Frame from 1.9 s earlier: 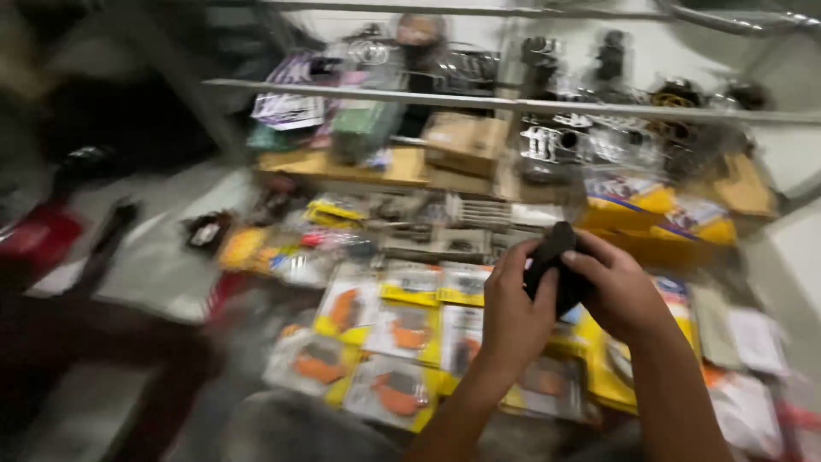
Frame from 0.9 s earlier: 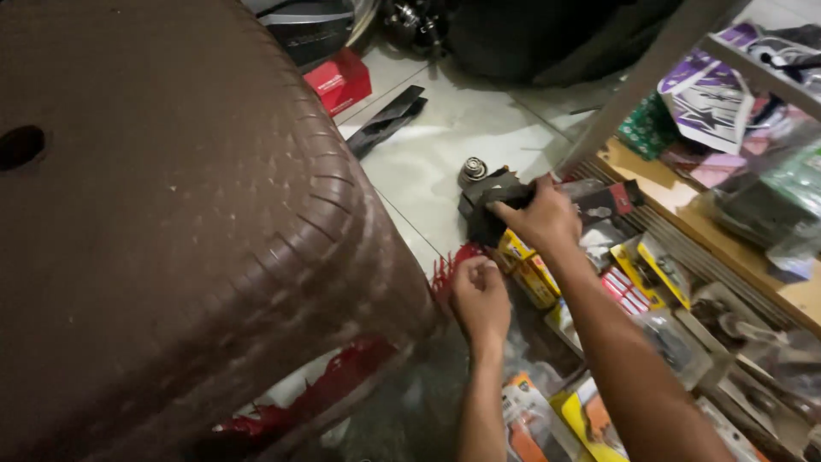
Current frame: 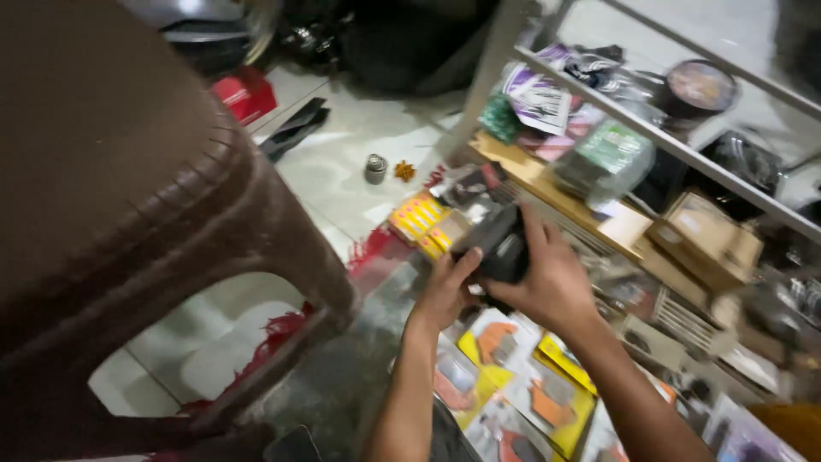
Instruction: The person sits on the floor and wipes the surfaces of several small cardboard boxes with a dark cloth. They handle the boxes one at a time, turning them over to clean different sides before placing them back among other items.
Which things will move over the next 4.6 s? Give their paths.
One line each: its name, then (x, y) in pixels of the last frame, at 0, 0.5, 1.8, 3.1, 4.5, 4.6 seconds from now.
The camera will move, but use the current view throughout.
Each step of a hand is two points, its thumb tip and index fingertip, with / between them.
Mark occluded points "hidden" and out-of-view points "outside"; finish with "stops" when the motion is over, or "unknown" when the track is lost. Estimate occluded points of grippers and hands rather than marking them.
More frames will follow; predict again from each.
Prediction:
dark cloth: (511, 254) outside outside outside outside (683, 450)
black box with white label: (489, 244) outside outside outside outside outside
left hand: (475, 251)/(475, 235) (625, 453)/(619, 437) (597, 424)/(635, 430) outside/(630, 438) outside/(597, 397) outside/(617, 435)
right hand: (487, 288)/(530, 199) outside/(697, 458) outside/(719, 461) outside (702, 461)/(699, 446) (694, 460)/(687, 441)

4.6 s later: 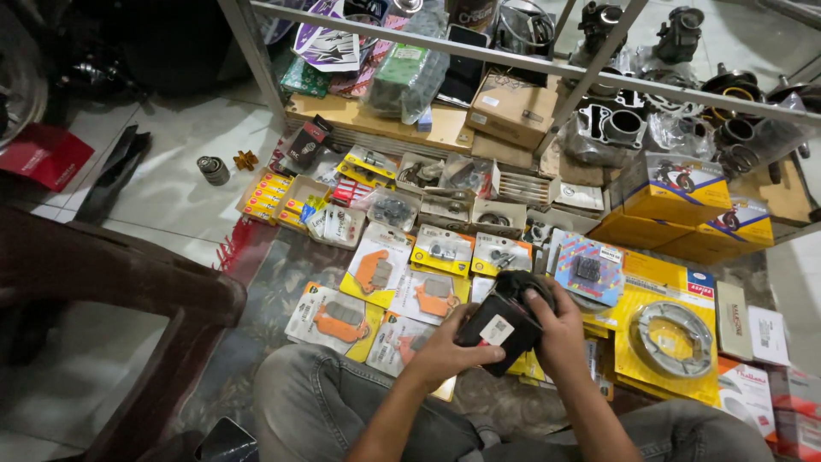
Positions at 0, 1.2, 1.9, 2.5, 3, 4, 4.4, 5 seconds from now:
dark cloth: (526, 290) (470, 334) (528, 394) (811, 389) (777, 317) (689, 222) (460, 237) (456, 306)
black box with white label: (498, 332) (451, 289) (507, 300) outside (814, 268) outside stops
left hand: (498, 354)/(479, 303) (431, 292)/(467, 296) (478, 316)/(466, 280) outside (795, 312)/(802, 263) (690, 251)/(679, 206) (454, 266)/(441, 237) (241, 217)/(227, 235)
right hand: (533, 293)/(529, 281) (462, 339)/(474, 328) (514, 327)/(524, 291) outside (814, 277)/(787, 280) (707, 237)/(708, 198) (475, 223)/(459, 223) (454, 304)/(445, 294)

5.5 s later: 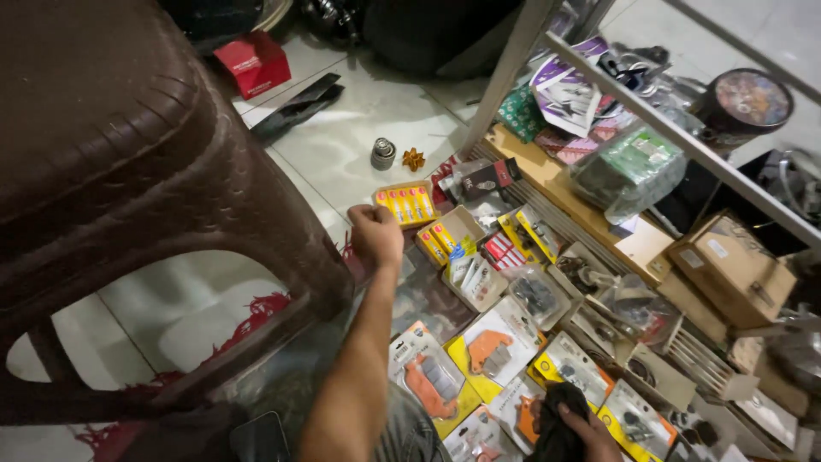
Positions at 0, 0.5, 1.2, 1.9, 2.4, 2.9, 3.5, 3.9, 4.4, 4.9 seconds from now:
dark cloth: (561, 421) outside outside outside outside outside outside outside stops
open yellow carton of spark plug boxes: (405, 204) (572, 380) outside outside outside outside outside outside stops
left hand: (377, 207)/(369, 212) (528, 359)/(523, 351) outside outside outside outside outside outside outside outside
right hand: (565, 406)/(550, 390) outside outside outside outside outside outside outside stops

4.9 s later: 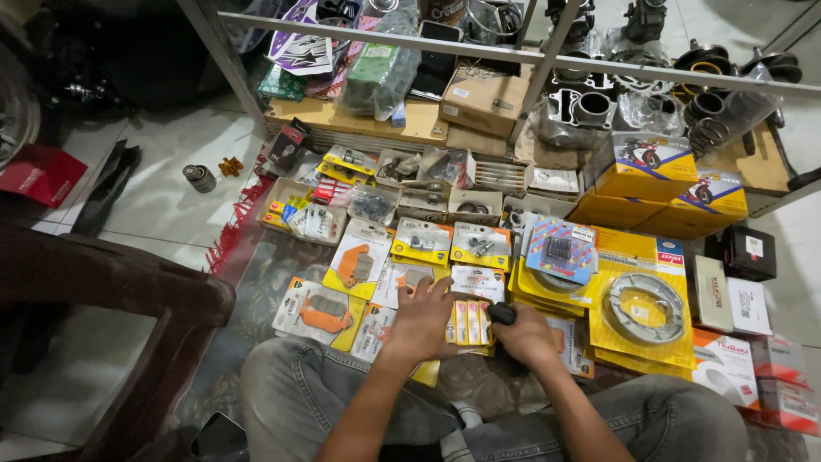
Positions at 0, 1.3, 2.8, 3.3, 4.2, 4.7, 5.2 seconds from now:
dark cloth: (503, 316) (499, 298) (485, 317) (507, 317) (498, 316) (457, 332) (466, 328)
open yellow carton of spark plug boxes: (468, 322) (438, 314) stops
small yellow spark plug box: hidden (467, 307) (458, 310) (457, 307) (449, 300) (434, 293) (442, 290)
left hand: (449, 352)/(447, 299) (466, 304)/(476, 283) (463, 307)/(470, 298) (452, 292)/(468, 281) (451, 299)/(457, 276) (423, 287)/(437, 275) (440, 289)/(436, 274)
right hand: (493, 326)/(504, 314) (497, 303)/(504, 280) (486, 313)/(484, 297) (517, 296)/(503, 288) (502, 309)/(496, 295) (464, 340)/(451, 315) (472, 328)/(472, 319)

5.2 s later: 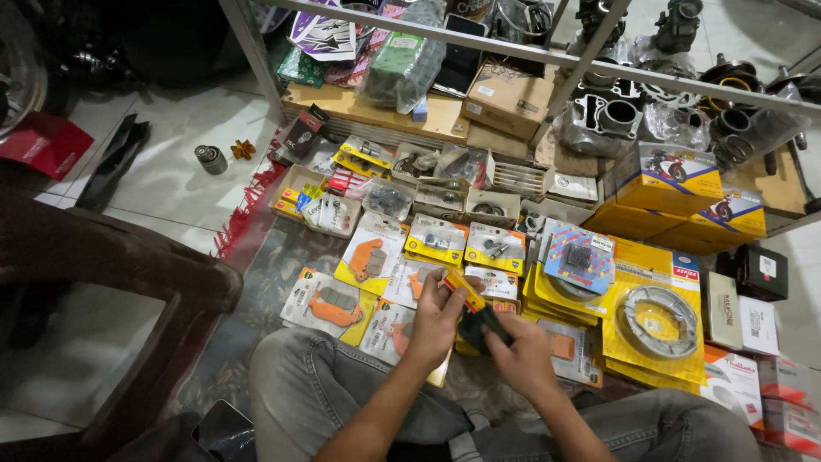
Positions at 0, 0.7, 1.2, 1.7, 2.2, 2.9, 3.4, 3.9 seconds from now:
dark cloth: (482, 330) (515, 318) (524, 315) (513, 319) (488, 337) (491, 334) (494, 333) (502, 333)
open yellow carton of spark plug boxes: (498, 312) (498, 312) (498, 312) (493, 318) (480, 326) (481, 330) (483, 327) (495, 328)
small yellow spark plug box: (463, 290) (441, 279) (422, 290) (419, 305) stops
left hand: (461, 288)/(457, 273) (450, 281)/(453, 270) (433, 297)/(421, 292) (470, 337)/(447, 310) (450, 311)/(443, 300) (450, 311)/(446, 309) (452, 315)/(453, 299) (474, 322)/(459, 310)
right hand: (488, 330)/(488, 321) (525, 305)/(516, 294) (539, 297)/(530, 283) (517, 308)/(511, 298) (494, 328)/(494, 334) (496, 327)/(500, 330) (501, 325)/(505, 328) (506, 325)/(510, 328)

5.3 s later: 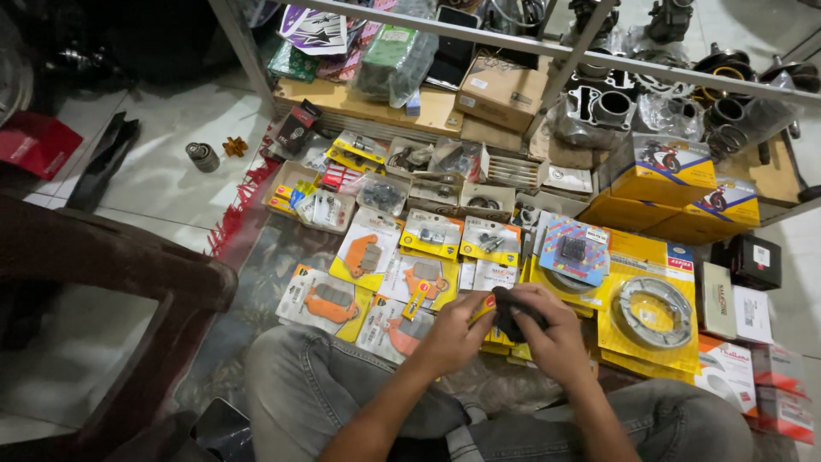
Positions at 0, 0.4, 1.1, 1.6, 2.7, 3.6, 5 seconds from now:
dark cloth: (512, 313) (527, 309) (472, 327) (467, 337) (497, 309) (507, 315) (483, 316)
small yellow spark plug box: (482, 309) (474, 307) (465, 292) (457, 298) (481, 295) (456, 307) (438, 289)
left hand: (495, 317)/(499, 294) (471, 296)/(485, 289) (456, 290)/(464, 288) (447, 288)/(455, 281) (474, 302)/(484, 278) (454, 294)/(460, 277) (424, 278)/(431, 271)
right hand: (523, 307)/(517, 290) (532, 300)/(529, 288) (481, 341)/(478, 315) (476, 351)/(465, 325) (497, 315)/(496, 292) (508, 303)/(507, 293) (479, 328)/(485, 309)

